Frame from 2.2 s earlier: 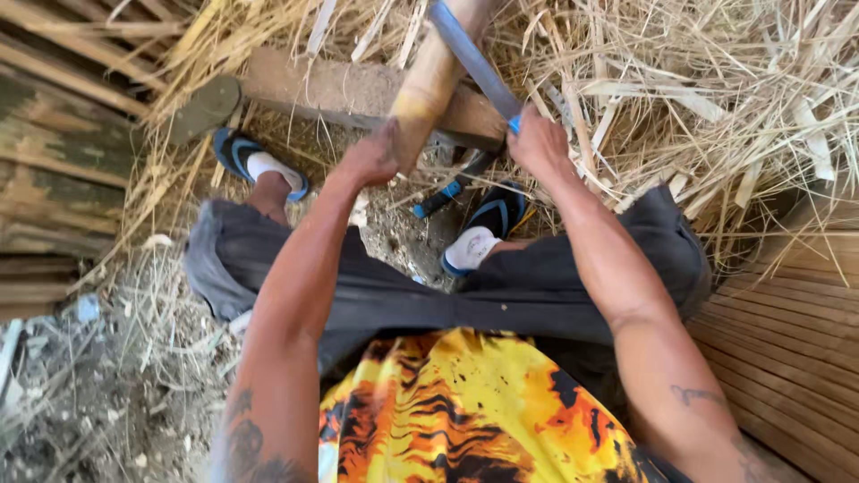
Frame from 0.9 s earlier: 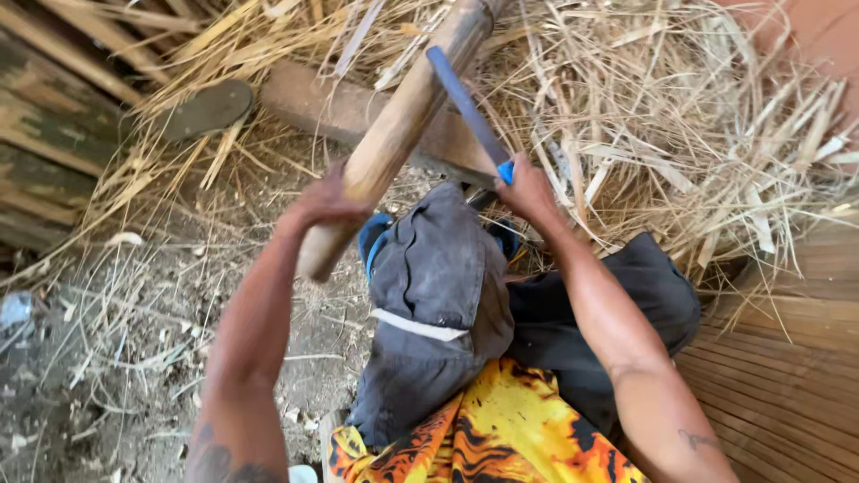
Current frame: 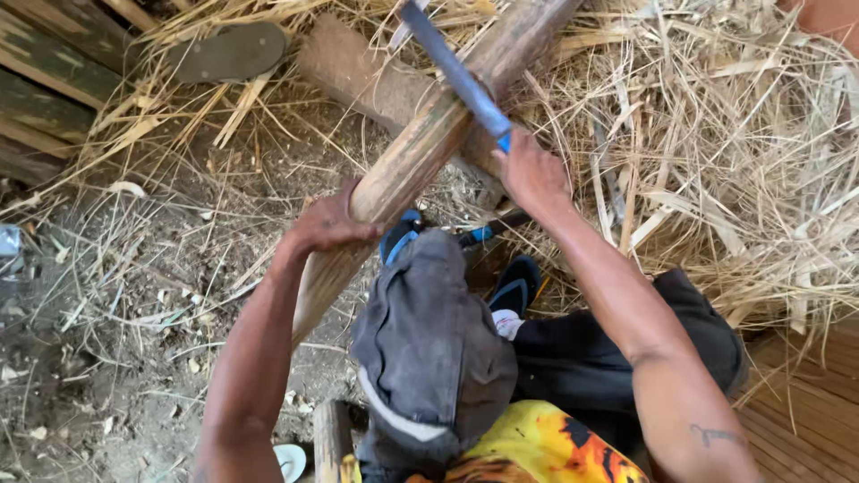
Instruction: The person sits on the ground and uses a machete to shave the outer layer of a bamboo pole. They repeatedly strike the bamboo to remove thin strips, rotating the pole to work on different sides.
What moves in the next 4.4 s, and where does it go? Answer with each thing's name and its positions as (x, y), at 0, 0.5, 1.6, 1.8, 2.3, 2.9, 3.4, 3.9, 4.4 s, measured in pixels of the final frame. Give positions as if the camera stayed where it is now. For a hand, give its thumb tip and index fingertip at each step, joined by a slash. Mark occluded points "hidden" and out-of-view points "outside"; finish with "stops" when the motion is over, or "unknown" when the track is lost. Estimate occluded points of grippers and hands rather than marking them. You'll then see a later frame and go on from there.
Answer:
bamboo pole: (409, 161) (373, 167) (365, 175) (360, 186) (363, 175) (349, 180) (350, 175) (352, 174) (352, 182)
machete with blue-collared handle: (468, 89) (414, 121) (479, 58) (385, 168) (574, 36) (392, 170) (541, 48) (443, 78) (422, 104)
left hand: (376, 237)/(360, 181) (356, 237)/(317, 192) (349, 254)/(306, 194) (345, 255)/(304, 195) (354, 253)/(304, 193) (331, 242)/(301, 173) (336, 239)/(305, 169) (345, 240)/(307, 178) (349, 243)/(313, 178)
right hand: (496, 154)/(521, 142) (461, 135)/(474, 125) (510, 120)/(525, 111) (450, 156)/(475, 162) (565, 87)/(589, 86) (441, 186)/(470, 176) (534, 88)/(552, 95) (473, 124)/(495, 104) (462, 143)/(491, 141)

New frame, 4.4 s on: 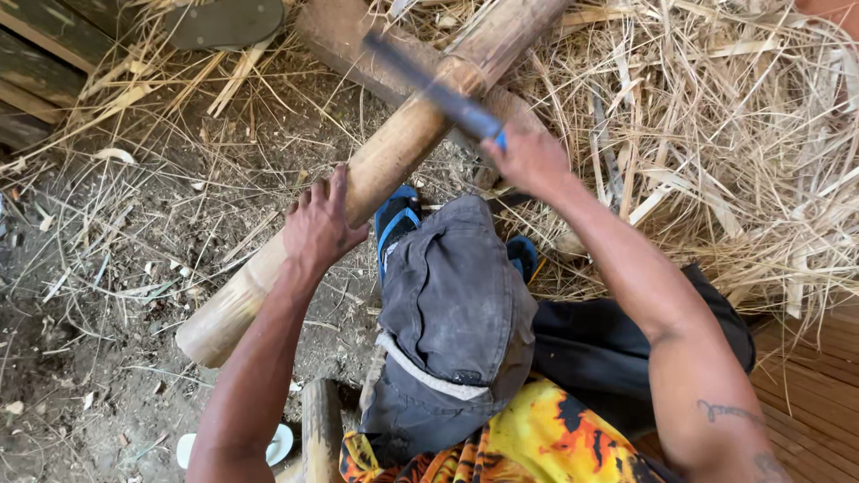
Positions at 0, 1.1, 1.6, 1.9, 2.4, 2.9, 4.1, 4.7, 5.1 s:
machete with blue-collared handle: (450, 101) (509, 78) (452, 100) (509, 59) (468, 106) (440, 120) (431, 124) (414, 145) (438, 121)
left hand: (367, 231)/(338, 163) (374, 231)/(346, 173) (357, 232)/(324, 176) (362, 232)/(329, 175) (365, 227)/(332, 170) (364, 233)/(333, 171) (374, 230)/(339, 165) (370, 223)/(335, 166) (371, 219)/(340, 157)
right hand: (486, 142)/(513, 143) (537, 126)/(561, 128) (485, 148)/(509, 149) (517, 108)/(534, 126) (501, 147)/(524, 135) (479, 158)/(505, 161) (465, 165)/(486, 152) (481, 162)/(496, 153) (494, 153)/(507, 145)

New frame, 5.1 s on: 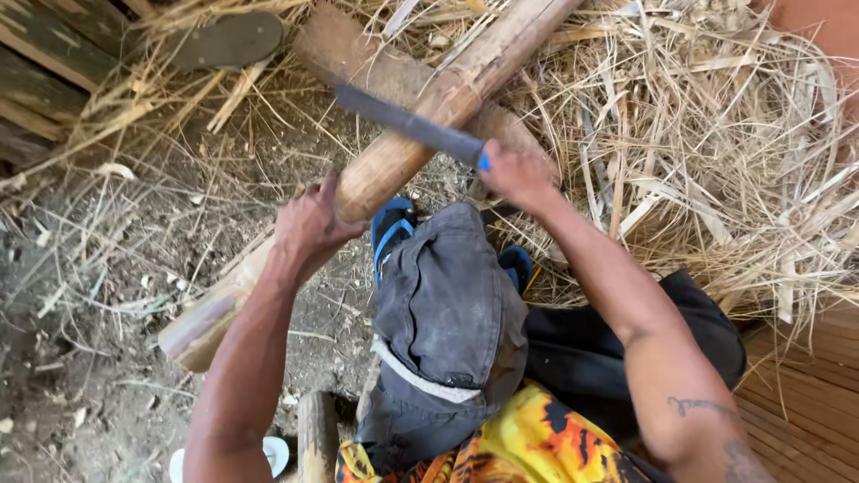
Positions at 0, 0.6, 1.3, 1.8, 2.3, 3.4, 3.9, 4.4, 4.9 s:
machete with blue-collared handle: (429, 133) (513, 61) (465, 99) (432, 137) (467, 97) (473, 86) (426, 132) (426, 110) (420, 142)
left hand: (364, 229)/(333, 168) (363, 231)/(332, 179) (370, 231)/(338, 177) (377, 234)/(340, 174) (376, 232)/(341, 176) (372, 227)/(347, 166) (376, 228)/(349, 166) stops
right hand: (485, 163)/(497, 156) (531, 114)/(546, 110) (520, 137)/(530, 136) (499, 166)/(509, 158) (509, 152)/(521, 141) (510, 137)/(524, 131) (490, 155)/(501, 144) (486, 155)/(493, 151) (484, 170)/(496, 161)

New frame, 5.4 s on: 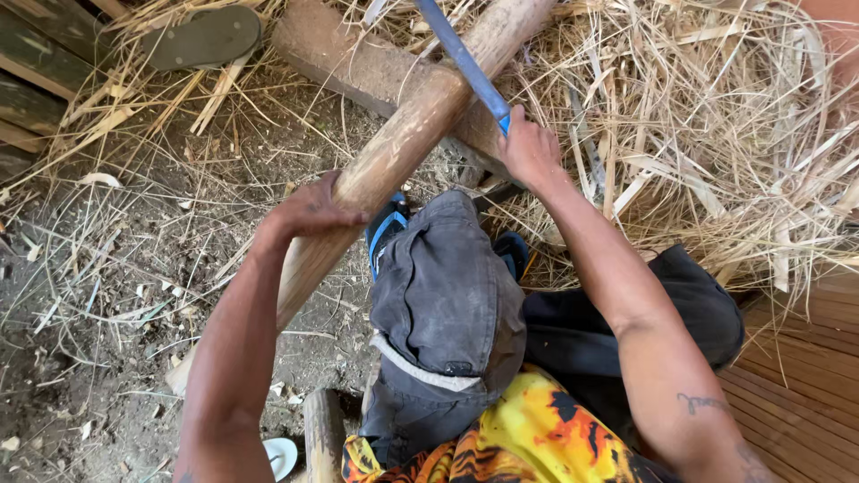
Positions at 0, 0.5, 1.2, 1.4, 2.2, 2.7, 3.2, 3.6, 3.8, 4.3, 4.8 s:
bamboo pole: (368, 182) (355, 173) (357, 175) (354, 174) (354, 171) (358, 170) (356, 200) (355, 206) (356, 204) stops
machete with blue-collared handle: (471, 71) (414, 100) (431, 73) (392, 129) (398, 110) (490, 57) (465, 79) (362, 183) (413, 102) (448, 75) (409, 102)
left hand: (374, 223)/(341, 167) (356, 221)/(314, 150) (361, 218)/(325, 157) (357, 214)/(323, 153) (358, 207)/(326, 151) (361, 209)/(328, 161) (367, 247)/(321, 178) (358, 246)/(318, 190) (364, 247)/(327, 188) (360, 244)/(324, 184) (360, 238)/(326, 184)
right hand: (505, 134)/(517, 120) (468, 139)/(474, 148) (479, 133)/(487, 123) (460, 133)/(467, 134) (470, 149)/(473, 139) (508, 116)/(516, 108) (498, 141)/(513, 126) (450, 180)/(449, 160) (470, 154)/(474, 139) (495, 137)/(499, 126) (464, 157)/(472, 149)

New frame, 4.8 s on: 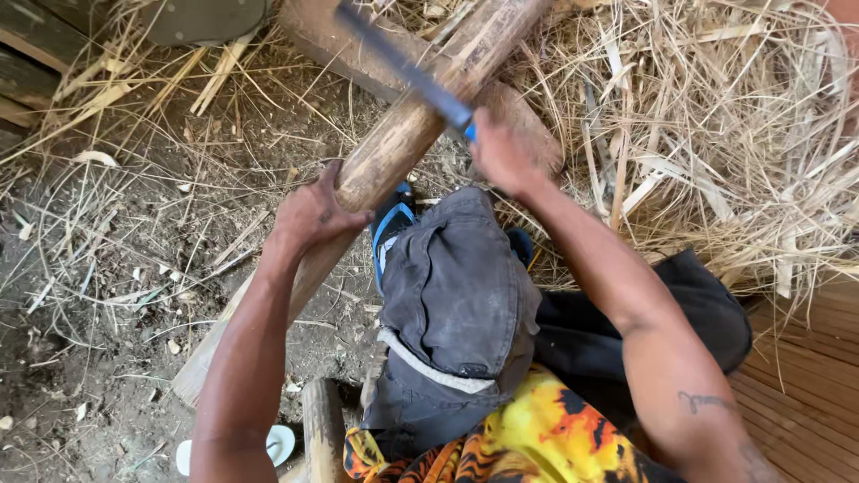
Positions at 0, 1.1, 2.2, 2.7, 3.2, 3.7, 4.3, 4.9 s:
machete with blue-collared handle: (423, 83) (434, 80) (400, 107) (440, 64) (416, 100) (464, 63) (410, 130) (432, 99)
right hand: (476, 142)/(485, 134) (498, 123)/(501, 112) (470, 143)/(470, 138) (494, 128)/(494, 115) (486, 141)/(487, 134) (518, 121)/(517, 108) (489, 145)/(495, 143) (495, 121)/(498, 110)

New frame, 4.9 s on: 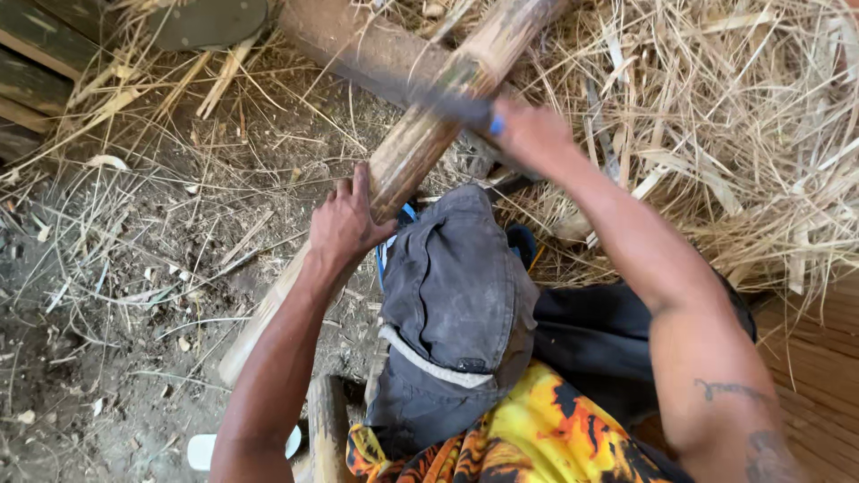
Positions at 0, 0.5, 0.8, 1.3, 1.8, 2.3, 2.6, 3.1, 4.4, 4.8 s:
bamboo pole: (391, 177) (409, 169) (394, 168) (346, 222) (307, 233) (327, 256) (327, 243) (323, 252) (333, 241) (338, 238)
machete with blue-collared handle: (440, 102) (595, 30) (562, 58) (537, 58) (471, 78) (427, 113) (478, 54) (603, 5) (407, 138) (427, 102)
left hand: (391, 228)/(356, 163) (419, 206)/(378, 151) (503, 119)/(481, 36) (425, 187)/(416, 122) (398, 208)/(372, 136) (402, 228)/(360, 180) (399, 222)/(355, 176) (398, 222)/(356, 177) (390, 208)/(353, 166) (388, 206)/(353, 166)
right hand: (504, 123)/(506, 113) (599, 93)/(605, 81) (573, 135)/(590, 120) (566, 128)/(582, 112) (514, 135)/(529, 115) (480, 167)/(488, 145) (519, 113)/(528, 100) (606, 46)/(620, 32) (476, 157)/(482, 148) (497, 133)/(500, 129)

